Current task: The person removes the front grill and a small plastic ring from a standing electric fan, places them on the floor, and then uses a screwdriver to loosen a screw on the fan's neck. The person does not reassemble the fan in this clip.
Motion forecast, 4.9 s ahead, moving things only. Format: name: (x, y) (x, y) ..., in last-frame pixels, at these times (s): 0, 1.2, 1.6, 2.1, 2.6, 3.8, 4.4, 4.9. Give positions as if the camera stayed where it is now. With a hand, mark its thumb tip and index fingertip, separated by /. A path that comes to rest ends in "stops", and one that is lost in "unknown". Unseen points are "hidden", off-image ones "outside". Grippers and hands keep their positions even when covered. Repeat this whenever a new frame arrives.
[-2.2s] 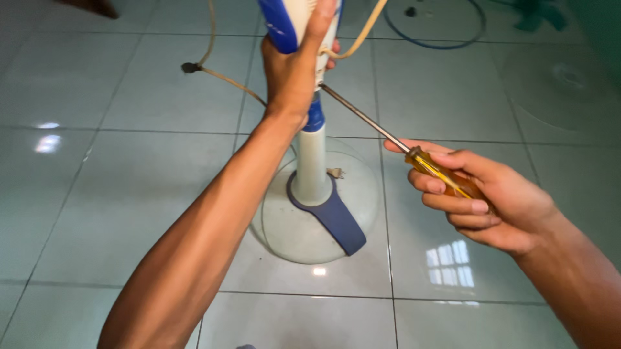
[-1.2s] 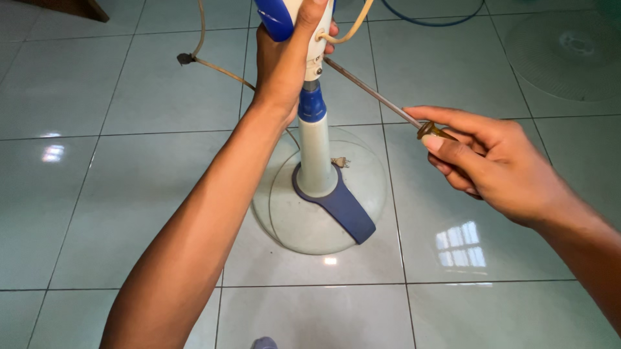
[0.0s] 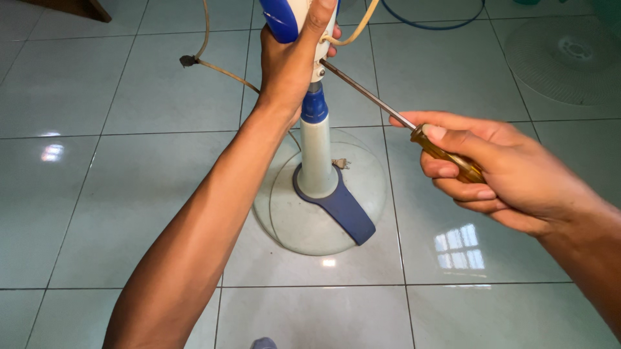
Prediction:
screwdriver with amber handle: (417, 132) (429, 121) (422, 127) (412, 135) (409, 138) (412, 131) (417, 132) (426, 122)
left hand: (330, 3)/(333, 29) (329, 8)/(334, 27) outside/(332, 18) outside/(333, 14) outside/(330, 11) (329, 1)/(331, 16) stops
right hand: (431, 132)/(395, 123) (425, 141)/(443, 125) (442, 118)/(426, 159) (433, 129)/(403, 159) (437, 120)/(394, 160) (424, 141)/(421, 154) (420, 146)/(435, 144) (430, 145)/(441, 120)

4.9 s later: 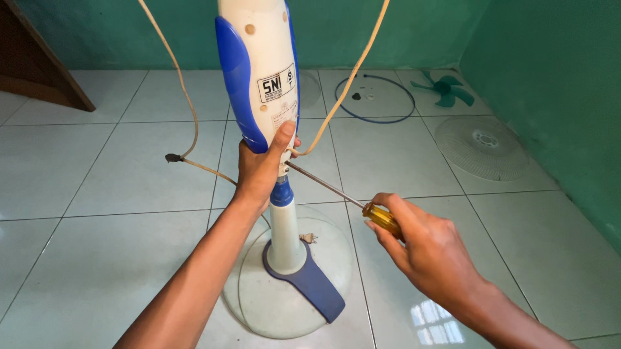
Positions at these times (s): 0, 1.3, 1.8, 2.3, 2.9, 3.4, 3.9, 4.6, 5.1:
left hand: (291, 126)/(295, 131) (240, 122)/(291, 110) (239, 120)/(293, 112) (241, 120)/(291, 109) (276, 132)/(295, 121) (271, 129)/(292, 118) stops
right hand: (371, 226)/(377, 207) (372, 227)/(380, 210) (367, 224)/(380, 209) (367, 220)/(381, 221) (365, 224)/(380, 213) (367, 224)/(380, 207) (371, 225)/(386, 208) (367, 232)/(382, 211) (362, 232)/(378, 226)

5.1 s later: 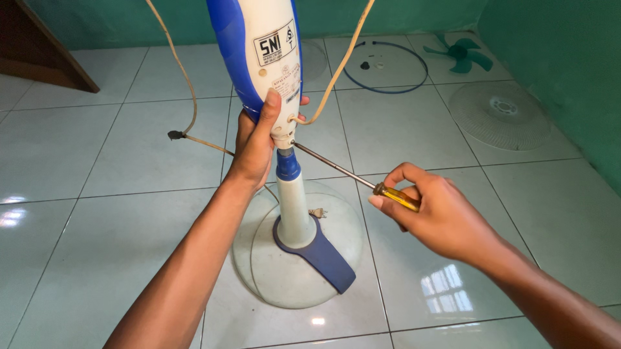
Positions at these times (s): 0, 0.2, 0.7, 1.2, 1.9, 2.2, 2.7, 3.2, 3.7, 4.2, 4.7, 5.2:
screwdriver with amber handle: (377, 189) (375, 192) (378, 186) (391, 184) (341, 156) (337, 160) (383, 190) (375, 186) (377, 186) (381, 182) stops
small metal screw: (293, 143) (293, 144) (293, 144) (291, 134) (291, 134) (291, 134) (291, 134) (292, 129) stops
left hand: (273, 93)/(294, 81) (273, 92)/(294, 80) (273, 94)/(294, 81) (273, 94)/(293, 81) (296, 118)/(302, 105) (297, 140)/(284, 115) (331, 157)/(339, 151) (322, 147)/(330, 149) (321, 145)/(326, 149) (315, 145)/(328, 135) (317, 136)/(321, 147) (309, 143)/(323, 133)
right hand: (370, 202)/(387, 195) (378, 184)/(376, 209) (379, 192)/(379, 185) (382, 195)/(391, 183) (320, 153)/(316, 155) (336, 153)/(321, 152) (377, 195)/(358, 170) (378, 187)/(353, 170) (371, 189)/(354, 169) (394, 179)/(368, 176) stops

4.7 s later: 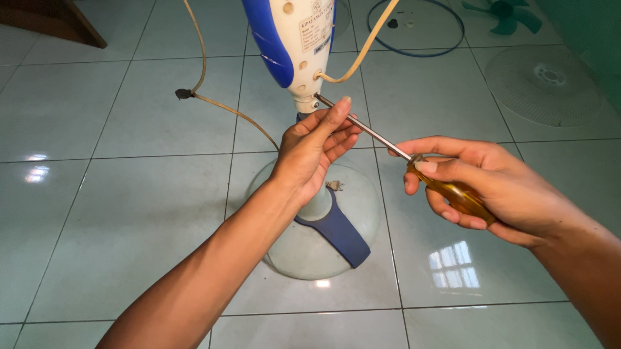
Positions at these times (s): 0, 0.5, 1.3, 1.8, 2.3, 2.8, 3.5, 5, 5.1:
screwdriver with amber handle: (412, 162) (412, 160) (412, 163) (411, 164) (406, 166) (409, 161) (408, 162) (398, 158) (405, 165)
left hand: (343, 104)/(346, 117) (334, 111)/(349, 101) (337, 111)/(350, 99) unknown
right hand: (427, 163)/(398, 156) (430, 162)/(399, 155) (427, 164)/(395, 156) (427, 163)/(392, 157) (406, 178)/(389, 149) (427, 160)/(397, 146) (418, 166)/(386, 143) (405, 187)/(395, 155) (405, 187)/(408, 145)

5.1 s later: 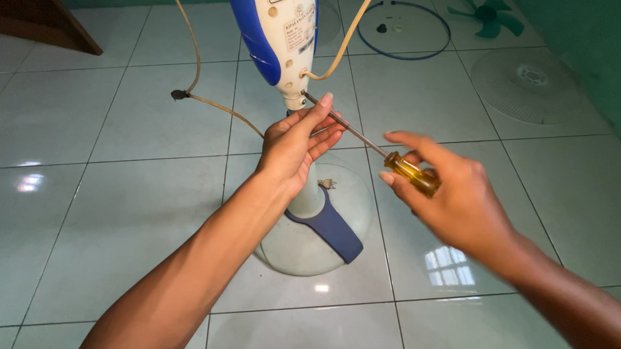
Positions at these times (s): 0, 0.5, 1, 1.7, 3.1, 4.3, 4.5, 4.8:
screwdriver with amber handle: (390, 158) (387, 161) (390, 158) (370, 182) (323, 192) stops
left hand: (328, 99)/(329, 114) (324, 101)/(328, 112) (325, 107)/(331, 113) (321, 115)/(331, 119) (304, 128)/(313, 127) unknown
right hand: (390, 180)/(393, 140) (412, 158)/(373, 173) (397, 184)/(391, 145) (361, 162)/(347, 180) (311, 96)/(319, 90) stops

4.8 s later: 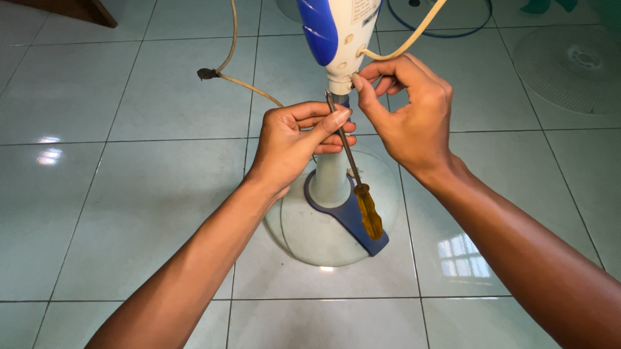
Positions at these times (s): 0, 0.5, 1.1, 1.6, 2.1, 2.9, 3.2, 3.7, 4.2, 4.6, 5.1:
screwdriver with amber handle: (360, 186) (359, 185) (360, 186) (359, 183) (359, 185) (463, 172) (473, 169) (478, 173) (471, 168) (466, 167) (464, 164)
left hand: (343, 114)/(350, 112) (342, 113)/(349, 111) (342, 115)/(349, 113) (341, 115)/(348, 112) (341, 116)/(348, 113) (356, 89)/(376, 86) (344, 99)/(363, 93) (349, 91)/(363, 77) (351, 86)/(363, 77) (353, 91)/(365, 82) (355, 90)/(366, 82)
right hand: (356, 80)/(366, 76) (359, 82)/(367, 73) (358, 79)/(366, 71) (358, 80)/(368, 76) (361, 82)/(369, 74) (453, 175)/(428, 178) (469, 178)/(446, 172) (474, 184)/(449, 164) (471, 179)/(444, 159) (468, 174)/(440, 161) (473, 163)/(431, 160)

